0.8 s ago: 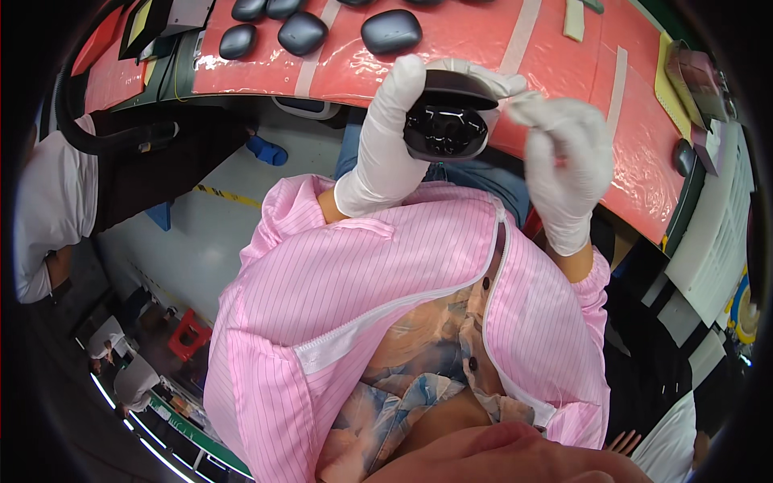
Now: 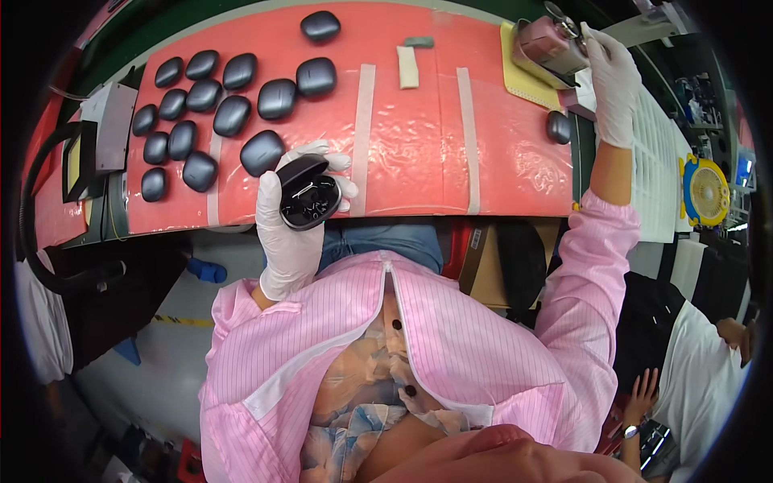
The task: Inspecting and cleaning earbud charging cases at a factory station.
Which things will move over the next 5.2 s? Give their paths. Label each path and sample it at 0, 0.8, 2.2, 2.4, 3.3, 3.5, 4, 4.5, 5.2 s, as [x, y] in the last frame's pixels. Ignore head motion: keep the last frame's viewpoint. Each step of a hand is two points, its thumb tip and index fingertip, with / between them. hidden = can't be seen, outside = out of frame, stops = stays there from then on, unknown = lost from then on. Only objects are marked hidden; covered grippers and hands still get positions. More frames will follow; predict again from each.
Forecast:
dark blue-gray earbud charging case: [308, 193] [298, 190] [253, 219] [213, 259] [223, 251] [240, 237] [260, 226] [273, 207] [288, 191]
small white cleaning wipe: [585, 31] [341, 164] [345, 147] [379, 137] [262, 207] [278, 206] [312, 209] [305, 200] [327, 188]
left hand: [255, 174]/[324, 148] [261, 174]/[312, 138] [209, 221]/[267, 184] [181, 258]/[218, 228] [178, 265]/[229, 190] [200, 248]/[252, 181] [205, 240]/[275, 169] [218, 196]/[279, 158] [233, 205]/[292, 140]
right hand: [588, 40]/[587, 34] [376, 165]/[341, 149] [372, 164]/[345, 150] [390, 148]/[377, 129] [289, 215]/[255, 213] [295, 214]/[274, 205] [330, 232]/[316, 220] [332, 205]/[312, 196] [332, 199]/[315, 189]

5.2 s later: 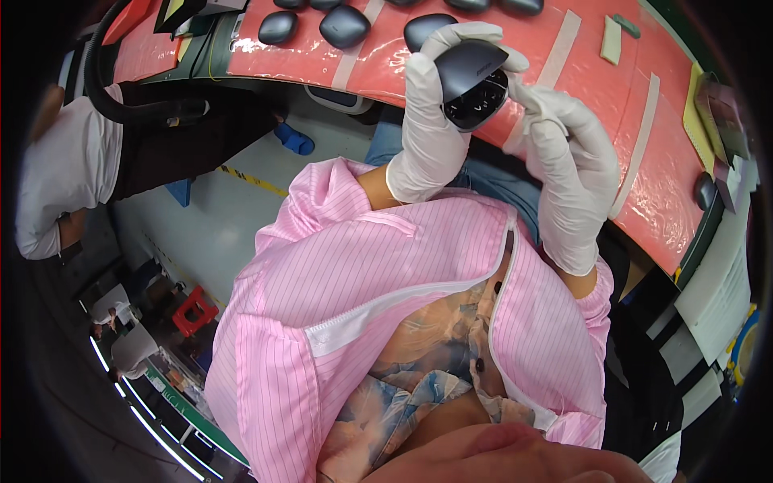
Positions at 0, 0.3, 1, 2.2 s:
dark blue-gray earbud charging case: [472, 85] [506, 88] [513, 83] [537, 103]
small white cleaning wipe: [521, 106] [515, 136] [545, 87] [574, 104]
left hand: [403, 64]/[490, 36] [482, 75]/[514, 31] [455, 20]/[533, 61] [551, 81]/[566, 89]
right hand: [523, 121]/[504, 100] [514, 136]/[510, 128] [549, 123]/[548, 105] [591, 126]/[582, 102]

